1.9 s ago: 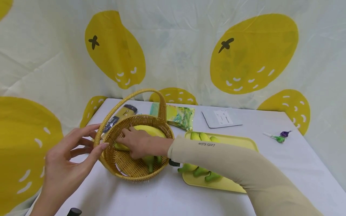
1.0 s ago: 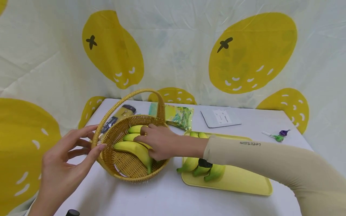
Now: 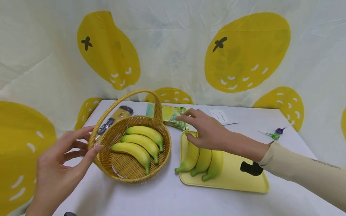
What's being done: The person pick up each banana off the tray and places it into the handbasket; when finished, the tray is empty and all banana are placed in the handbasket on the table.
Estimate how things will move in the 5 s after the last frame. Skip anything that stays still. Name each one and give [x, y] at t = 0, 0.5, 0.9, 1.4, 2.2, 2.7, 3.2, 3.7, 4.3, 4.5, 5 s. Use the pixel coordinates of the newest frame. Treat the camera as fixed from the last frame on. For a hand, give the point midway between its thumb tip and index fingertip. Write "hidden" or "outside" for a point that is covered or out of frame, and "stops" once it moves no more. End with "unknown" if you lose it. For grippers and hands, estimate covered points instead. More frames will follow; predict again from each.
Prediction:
yellow banana with green tips: [217, 163] [217, 163] [217, 163] [217, 163] [218, 157] [218, 156] [222, 153] [225, 152] [226, 150] [227, 150] [227, 147]
right hand: [184, 128] [197, 133] [205, 139] [209, 144] [214, 149] [218, 149] [220, 148] [222, 146] [224, 145] [225, 145] [224, 140]

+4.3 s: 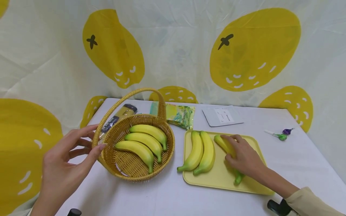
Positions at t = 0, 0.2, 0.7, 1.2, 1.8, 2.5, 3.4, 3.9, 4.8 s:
yellow banana with green tips: [231, 151] [232, 151] [233, 147] [230, 143] [226, 139] [209, 129] [173, 127] [152, 128] [149, 131]
right hand: [229, 146] [229, 145] [229, 140] [225, 137] [219, 133] [205, 125] [169, 125] [150, 126] [142, 130]

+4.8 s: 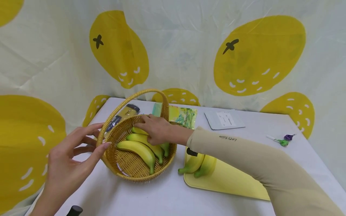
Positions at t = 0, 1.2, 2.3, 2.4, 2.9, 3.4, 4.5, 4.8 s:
yellow banana with green tips: [209, 163] [209, 163] [209, 163] [209, 163] [212, 155] [215, 154] [220, 149] [222, 149]
right hand: [144, 130] [164, 136] [200, 144] [202, 144] [206, 146] [213, 149] [217, 145] [219, 145]

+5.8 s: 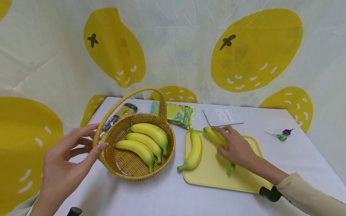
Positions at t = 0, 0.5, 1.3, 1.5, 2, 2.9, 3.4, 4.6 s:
yellow banana with green tips: [223, 143] [220, 137] [205, 128] [200, 127] [187, 127] [159, 131] [144, 136] [142, 139]
right hand: [220, 138] [216, 131] [201, 124] [196, 123] [183, 124] [154, 127] [140, 131] [145, 134]

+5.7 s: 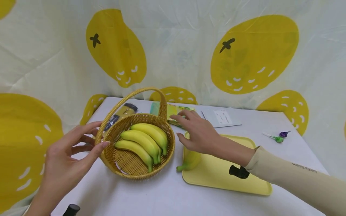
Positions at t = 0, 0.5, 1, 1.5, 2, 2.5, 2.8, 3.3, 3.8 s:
yellow banana with green tips: [194, 157] [194, 157] [194, 152] [196, 152] [203, 149] [206, 148] stops
right hand: [177, 126] [189, 133] [191, 140] [195, 142] [203, 143] [204, 142] [205, 142] [204, 142] [204, 139]

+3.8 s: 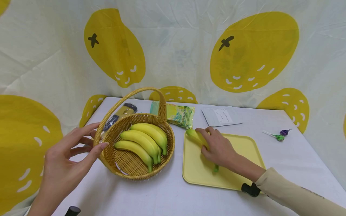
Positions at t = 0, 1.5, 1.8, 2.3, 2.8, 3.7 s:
yellow banana with green tips: [206, 145] [182, 133] [166, 133] [146, 136] [136, 148] [133, 158]
right hand: [204, 138] [177, 129] [162, 130] [144, 133] [132, 145] [128, 144]

